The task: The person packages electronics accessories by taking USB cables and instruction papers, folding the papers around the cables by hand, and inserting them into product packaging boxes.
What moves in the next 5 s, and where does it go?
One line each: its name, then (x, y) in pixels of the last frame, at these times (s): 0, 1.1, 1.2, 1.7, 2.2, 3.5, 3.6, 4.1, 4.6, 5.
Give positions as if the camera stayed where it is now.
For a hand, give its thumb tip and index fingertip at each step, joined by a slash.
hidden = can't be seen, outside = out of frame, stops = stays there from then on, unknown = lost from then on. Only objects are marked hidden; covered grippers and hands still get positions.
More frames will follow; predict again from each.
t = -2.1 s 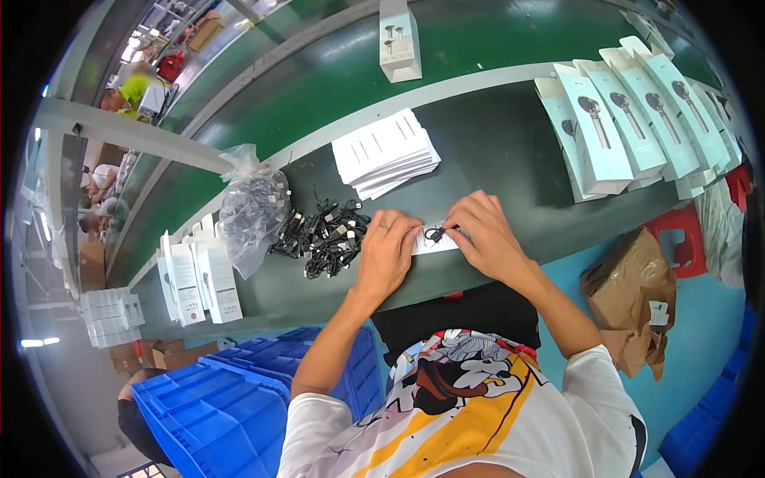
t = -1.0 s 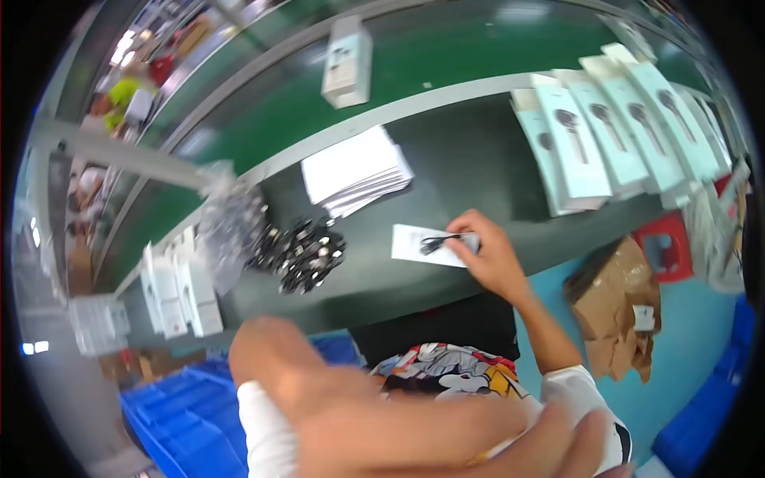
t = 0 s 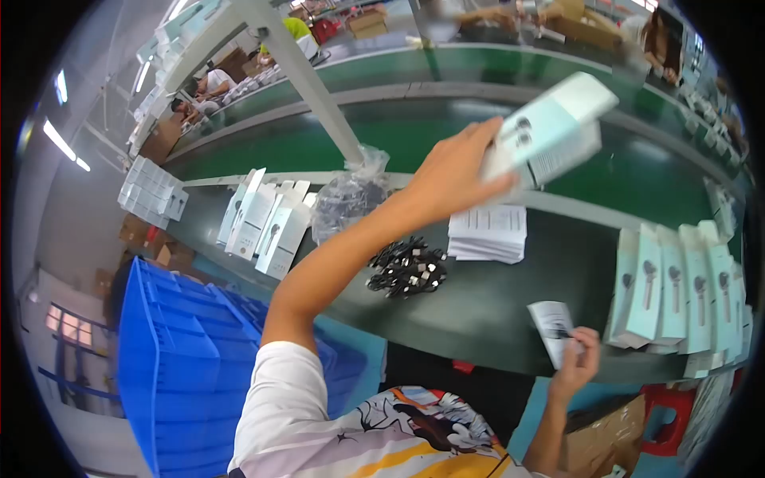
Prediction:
mint product box: (544, 137) (466, 310) (464, 308) (466, 324) (470, 320) (486, 311) (484, 310) (376, 220) (270, 214) (264, 221)
white instruction paper: (556, 332) (544, 333) (544, 332) (522, 347) hidden hidden hidden hidden hidden hidden
black coiled USB cable: (564, 333) (546, 326) (546, 327) hidden hidden hidden hidden hidden hidden hidden
left hand: (507, 183)/(497, 126) (420, 333)/(443, 285) (418, 331)/(441, 283) (416, 339)/(443, 292) (420, 343)/(449, 295) (436, 337)/(451, 285) (438, 336)/(452, 285) (346, 280)/(324, 231) (276, 234)/(263, 217) (356, 263)/(361, 247)
right hand: (567, 342)/(570, 337) (556, 325)/(554, 320) (554, 324)/(553, 320) (520, 330)/(516, 321) (502, 331)/(507, 317) (517, 330)/(517, 322) (515, 331)/(515, 327) (542, 318)/(532, 303) (515, 318)/(514, 309) (514, 317)/(513, 310)

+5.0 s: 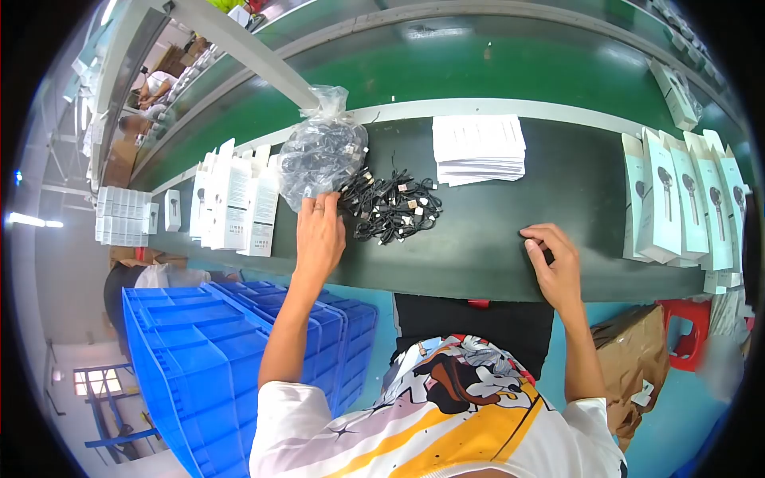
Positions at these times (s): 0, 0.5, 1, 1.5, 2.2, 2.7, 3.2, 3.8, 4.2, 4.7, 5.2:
black coiled USB cable: hidden (322, 209) (348, 205) (500, 217) (523, 223) (521, 222) (539, 225) (487, 239) (498, 234) (505, 238) (507, 250)
white instruction paper: hidden hidden hidden hidden (493, 133) (486, 114) (497, 238) (484, 242) (480, 232) (489, 238) (505, 258)
left hand: (337, 217)/(339, 197) (326, 217)/(323, 212) (358, 209)/(354, 199) (484, 220)/(487, 185) (485, 153)/(490, 130) (470, 120)/(467, 117) (485, 246)/(487, 229) (486, 250)/(488, 222) (486, 184)/(484, 150) (497, 169)/(496, 135) (503, 260)/(502, 243)
right hand: (530, 243)/(528, 235) (500, 261)/(497, 250) (440, 261)/(431, 234) (508, 230)/(511, 214) (532, 229)/(534, 213) (530, 229)/(530, 215) (544, 232)/(546, 220) (508, 244)/(504, 237) (509, 240)/(509, 231) (516, 242)/(515, 234) (521, 248)/(518, 240)

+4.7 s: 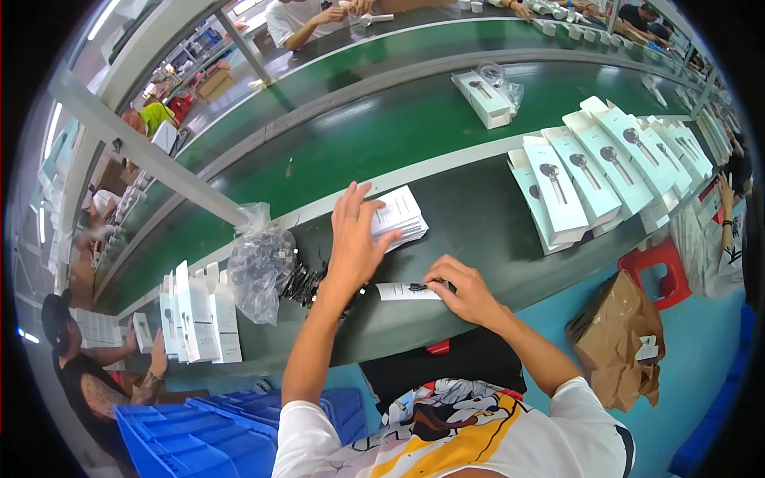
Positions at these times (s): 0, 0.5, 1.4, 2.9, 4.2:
mint product box: (480, 99) (480, 99) (480, 99) (430, 280) (399, 307)
white instruction paper: (409, 292) (428, 302) (416, 307) (517, 231) hidden
left hand: (395, 235)/(384, 209) (426, 305)/(422, 291) (422, 300)/(419, 295) (373, 334)/(385, 286) (387, 338)/(393, 294)
right hand: (433, 286)/(430, 281) (438, 289)/(434, 284) (441, 313)/(441, 303) (519, 253)/(521, 246) (447, 290)/(439, 289)

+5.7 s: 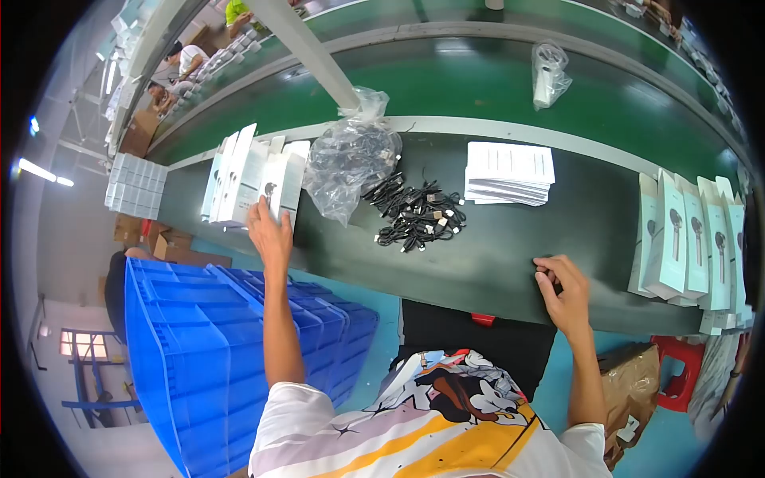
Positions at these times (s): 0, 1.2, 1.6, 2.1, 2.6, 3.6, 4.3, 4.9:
black coiled USB cable: hidden hidden (410, 182) (518, 252) (567, 266) (569, 264) (570, 260) (550, 275)
white instruction paper: hidden hidden hidden hidden (554, 166) (549, 162) (550, 156) (547, 287)
left hand: (284, 213)/(262, 196) (403, 176)/(402, 175) (418, 199)/(418, 180) (514, 253)/(516, 238) (533, 189)/(539, 158) (534, 171)/(533, 163) (536, 150)/(535, 146) (529, 294)/(530, 289)
right hand: (540, 275)/(540, 263) (540, 274)/(538, 265) (532, 275)/(529, 263) (530, 265)/(531, 242) (575, 277)/(569, 267) (576, 278)/(572, 266) (576, 274)/(573, 264) (566, 283)/(567, 275)

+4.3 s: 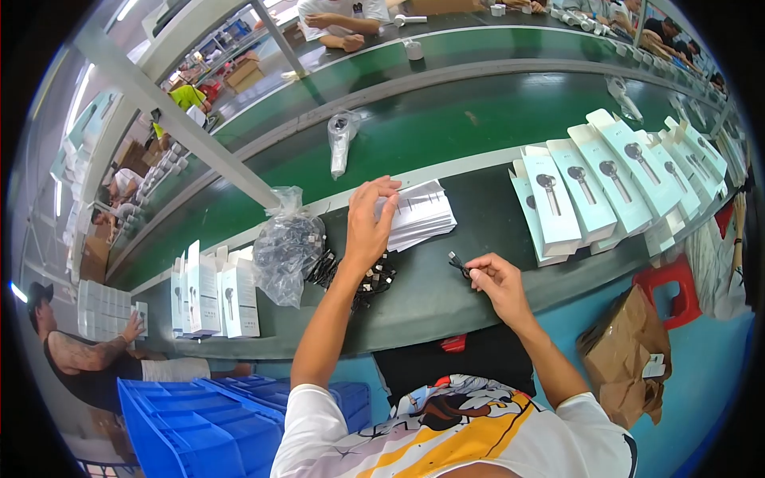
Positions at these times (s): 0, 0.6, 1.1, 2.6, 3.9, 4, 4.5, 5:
mint product box: (550, 201) (550, 201) (550, 201) (426, 287) (434, 309) (434, 303) (411, 291) (217, 289)
black coiled USB cable: (461, 265) (451, 284) hidden hidden hidden hidden hidden hidden
white instruction paper: (406, 197) (454, 294) (454, 290) (522, 262) hidden hidden hidden hidden
left hand: (393, 198)/(393, 195) (443, 306)/(442, 302) (447, 298)/(444, 292) (400, 335)/(411, 282) (403, 341)/(437, 303) (402, 337)/(431, 298) (377, 330)/(387, 288) (226, 302)/(213, 279)
right hand: (472, 274)/(467, 268) (469, 284)/(466, 278) (465, 304)/(461, 293) (524, 281)/(528, 271) (468, 307)/(452, 293) (469, 301)/(454, 284) (479, 283)/(466, 256) (461, 289)/(456, 285)

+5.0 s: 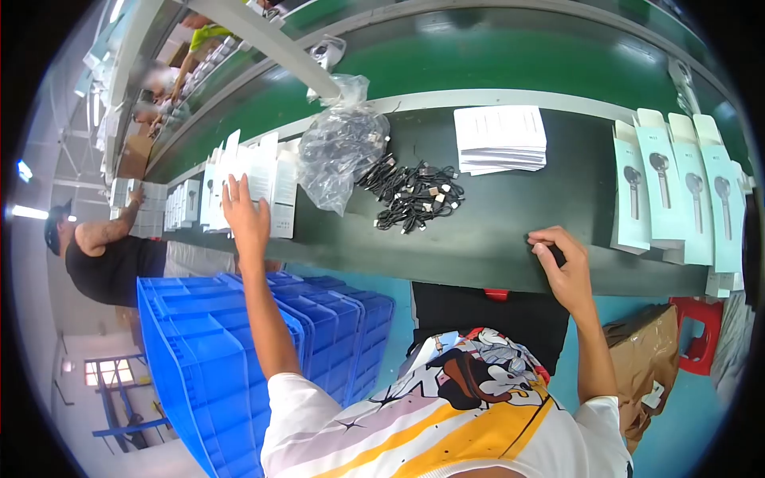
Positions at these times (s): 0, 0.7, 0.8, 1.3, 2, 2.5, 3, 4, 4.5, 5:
mint product box: (661, 182) (661, 182) (661, 182) (661, 182) (661, 182) (661, 182) (661, 182) (661, 182) (662, 188) (642, 135)
black coiled USB cable: hidden (425, 169) (424, 158) (542, 170) (560, 164) (566, 152) (520, 232) (527, 237) (529, 241) (540, 252)
white instruction paper: hidden hidden hidden (510, 127) (512, 121) (512, 119) (515, 240) (517, 233) (518, 237) (521, 239)
left hand: (260, 200)/(248, 173) (431, 172)/(428, 165) (433, 169)/(427, 165) (504, 153)/(497, 108) (499, 134)/(500, 112) (495, 130)/(494, 123) (500, 245)/(499, 237) (638, 84)/(631, 73) (651, 141)/(644, 130) (608, 61)/(606, 58)
right hand: (539, 246)/(535, 238) (539, 244)/(534, 238) (537, 243)/(532, 231) (552, 186)/(547, 172) (570, 180)/(567, 165) (576, 165)/(572, 149) (539, 239)/(538, 230) (535, 249)/(540, 246) (536, 252)/(540, 246) (548, 262)/(553, 258)

